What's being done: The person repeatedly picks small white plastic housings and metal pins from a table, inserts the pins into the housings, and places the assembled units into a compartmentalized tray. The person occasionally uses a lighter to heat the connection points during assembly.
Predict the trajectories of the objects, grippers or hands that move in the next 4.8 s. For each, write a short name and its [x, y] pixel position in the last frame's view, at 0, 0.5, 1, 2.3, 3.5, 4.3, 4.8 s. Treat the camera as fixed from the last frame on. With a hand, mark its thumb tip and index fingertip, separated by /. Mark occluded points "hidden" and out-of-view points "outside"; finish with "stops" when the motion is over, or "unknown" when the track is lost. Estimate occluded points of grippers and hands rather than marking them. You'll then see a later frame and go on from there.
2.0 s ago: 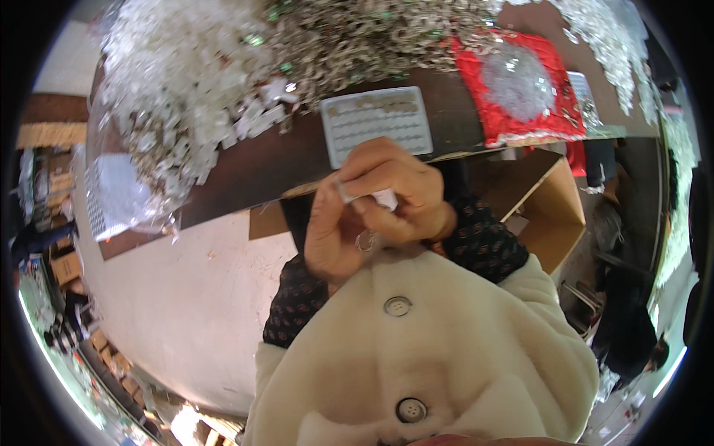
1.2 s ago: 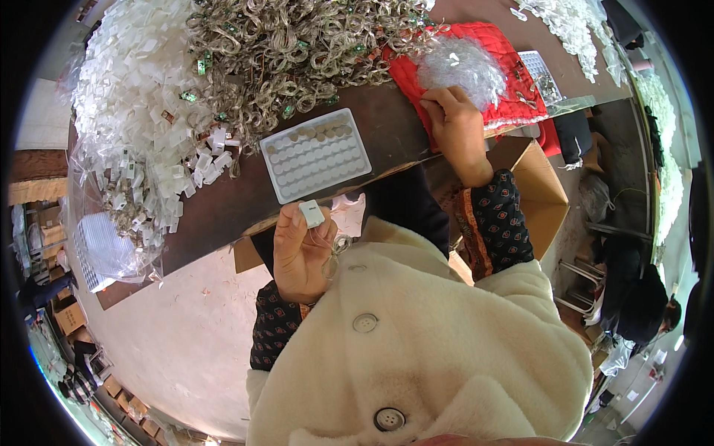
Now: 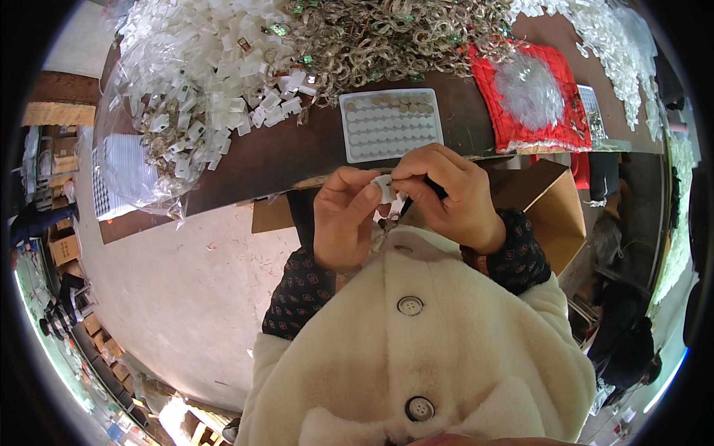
white plastic battery housing: [384, 188] [347, 192] [291, 177] hidden hidden [311, 207] [311, 210]
coiled LED wire with circuit board: [385, 226] [354, 221] [319, 208] hidden hidden hidden hidden
coiled LED wire with circuit board: hidden hidden hidden [331, 187] [318, 198] [369, 192] [372, 216]
left hand: [368, 187]/[373, 177] [332, 188]/[339, 170] [286, 172]/[295, 152] [321, 173]/[326, 168] [335, 194]/[331, 178] [343, 197]/[330, 172] [346, 202]/[329, 178]
right hand: [403, 181]/[400, 174] [361, 181]/[356, 168] [262, 84]/[256, 68] [347, 180]/[332, 166] [360, 207]/[349, 196] [377, 178]/[371, 166] [365, 206]/[355, 184]

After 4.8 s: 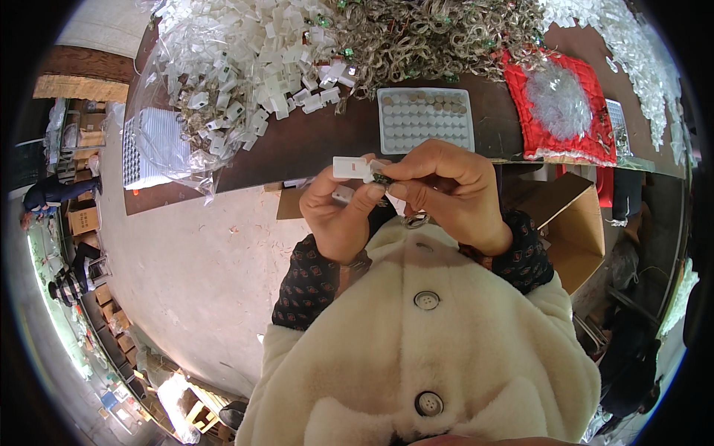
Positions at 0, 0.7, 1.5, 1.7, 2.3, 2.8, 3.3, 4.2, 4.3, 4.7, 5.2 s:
white plastic battery housing: [343, 194] [345, 193] [354, 172] [362, 172] [370, 174] [374, 177] [370, 171] [364, 183] [370, 183] hidden hidden
white plastic battery housing: [358, 169] [362, 157] [370, 149] [382, 149] [398, 150] [402, 148] [398, 148] [394, 163] [401, 168] [390, 176] [388, 175]
coiled LED wire with circuit board: [402, 204] [399, 202] [406, 187] [409, 185] [407, 193] [410, 192] [408, 186] [409, 198] [408, 207] [406, 213] [408, 216]
left hand: [378, 189]/[364, 165] [373, 175]/[355, 169] [366, 167]/[361, 155] [376, 166]/[372, 154] [390, 170]/[387, 153] [393, 170]/[393, 156] [389, 162]/[387, 150] [379, 178]/[380, 167] [386, 181]/[388, 171] [375, 173]/[390, 164] [368, 177]/[392, 162]
right hand: [396, 194]/[388, 172] [399, 174]/[395, 157] [430, 167]/[433, 153] [467, 118]/[465, 107] [424, 159]/[424, 148] [421, 169]/[411, 159] [471, 96]/[469, 87] [421, 162]/[415, 138] [411, 158]/[396, 155] [404, 186]/[399, 178] [409, 189]/[404, 177]

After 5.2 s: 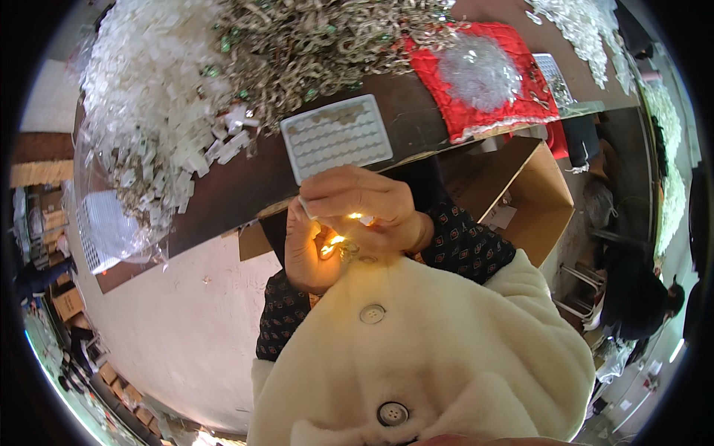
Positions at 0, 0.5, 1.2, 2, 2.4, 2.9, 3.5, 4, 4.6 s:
white plastic battery housing: [306, 207] [334, 200] [345, 199] [315, 209] [241, 189] [230, 194] hidden hidden hidden
coiled LED wire with circuit board: [337, 242] [355, 238] [356, 236] [332, 239] hidden hidden hidden hidden hidden
coiled LED wire with circuit board: hidden hidden hidden [249, 149] [249, 149] [241, 160] [316, 204] [300, 223] [318, 214]
left hand: [291, 213]/[311, 191] [308, 200]/[331, 196] [326, 199]/[331, 190] [306, 209]/[304, 200] [261, 173]/[254, 179] [242, 172]/[238, 176] [322, 210]/[324, 210] [294, 211]/[300, 205] [179, 154]/[163, 146]
right hand: [329, 217]/[315, 209] [452, 108]/[454, 93] [419, 123]/[413, 120] [330, 201]/[319, 194] [330, 171]/[322, 159] [331, 171]/[321, 164] [314, 192]/[307, 165] [315, 210]/[304, 198] [323, 201]/[316, 191]

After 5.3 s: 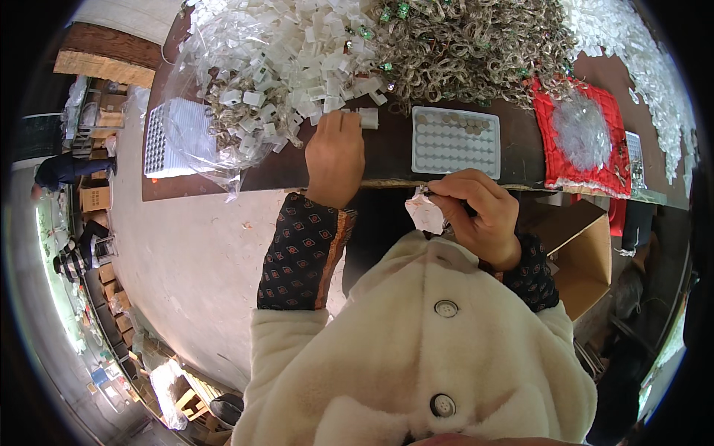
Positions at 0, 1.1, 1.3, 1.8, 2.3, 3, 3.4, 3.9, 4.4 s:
white plastic battery housing: hidden hidden hidden [412, 171] [430, 184] [404, 187] [397, 178] stops
coiled LED wire with circuit board: [434, 207] [432, 208] [436, 205] [448, 215] [457, 218] [433, 214] [436, 234] stops
left hand: [356, 134]/[357, 116] [349, 132]/[354, 113] [349, 133]/[355, 118] [405, 188]/[402, 161] [422, 204]/[425, 184] [415, 212]/[399, 198] [407, 204]/[388, 190] [403, 200]/[386, 195] [397, 202]/[387, 190]
right hand: [433, 197]/[436, 186] [431, 197]/[433, 186] [435, 196]/[438, 186] [445, 208]/[442, 191] [455, 204]/[450, 187] [435, 205]/[436, 196] [425, 211]/[423, 197] [425, 205]/[427, 174] [423, 208]/[428, 177]

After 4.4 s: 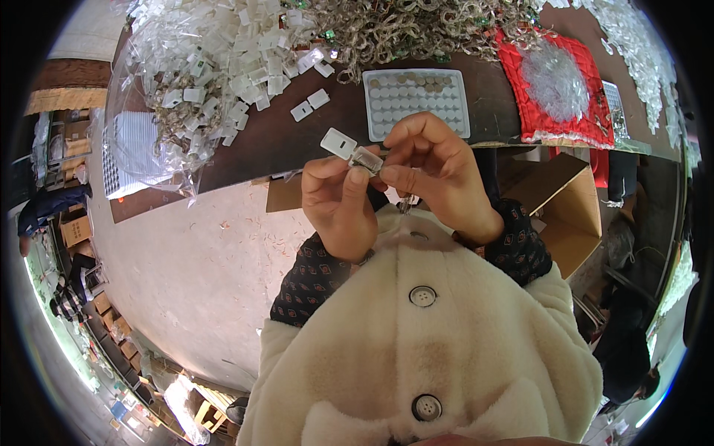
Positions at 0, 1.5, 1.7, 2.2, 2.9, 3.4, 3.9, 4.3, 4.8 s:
white plastic battery housing: [353, 153] [372, 138] [371, 134] [371, 135] [354, 130] [350, 131] [385, 131] [482, 142] [485, 135]
coiled LED wire with circuit board: [405, 202] [391, 185] [389, 188] [381, 190] [366, 183] [370, 186] [396, 196] [469, 199] [476, 196]
left hand: [356, 178]/[343, 166] [366, 158]/[360, 141] [370, 162]/[363, 143] [368, 163]/[364, 145] [342, 146]/[346, 134] [345, 153]/[342, 138] [372, 152]/[375, 140] [462, 146]/[464, 147] [457, 125]/[475, 122]
right hand: [386, 179]/[387, 145] [416, 122]/[412, 109] [396, 155]/[388, 147] [395, 160]/[382, 141] [397, 92]/[386, 78] [372, 139]/[364, 129] [414, 180]/[404, 145] [490, 126]/[481, 115] [499, 149]/[512, 141]

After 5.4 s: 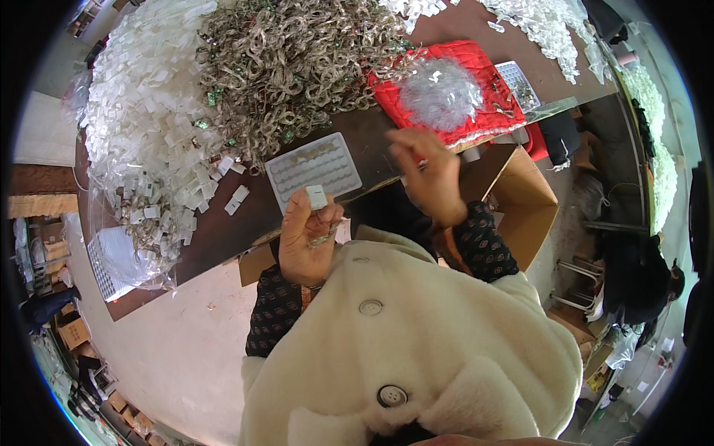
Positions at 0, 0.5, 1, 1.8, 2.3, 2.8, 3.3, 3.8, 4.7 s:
white plastic battery housing: [317, 197] [324, 192] [332, 200] [304, 216] [239, 250] [234, 252] [229, 254] [223, 256] [265, 250]
white plastic battery housing: [236, 200] [236, 200] [236, 200] [236, 200] [238, 200] [232, 233] [226, 241] [223, 240] [271, 236]
coiled LED wire with circuit board: [322, 236] [327, 232] [340, 239] [312, 251] hidden hidden hidden hidden hidden
coiled LED wire with circuit board: hidden hidden hidden hidden hidden hidden [215, 150] [240, 212] [283, 240]
left hand: [299, 198]/[312, 196] [308, 191]/[319, 190] [312, 205]/[317, 193] [292, 218]/[292, 208] [224, 249]/[233, 239] [238, 237]/[242, 220] [225, 244]/[234, 231] [227, 250]/[234, 225] [291, 249]/[281, 231]
right hand: [395, 152]/[391, 137] [408, 118]/[405, 109] [361, 173]/[358, 165] [314, 208]/[306, 204] [256, 198]/[239, 190] [242, 225]/[236, 214] [198, 140]/[212, 127] [254, 209]/[225, 202] [310, 233]/[288, 234]

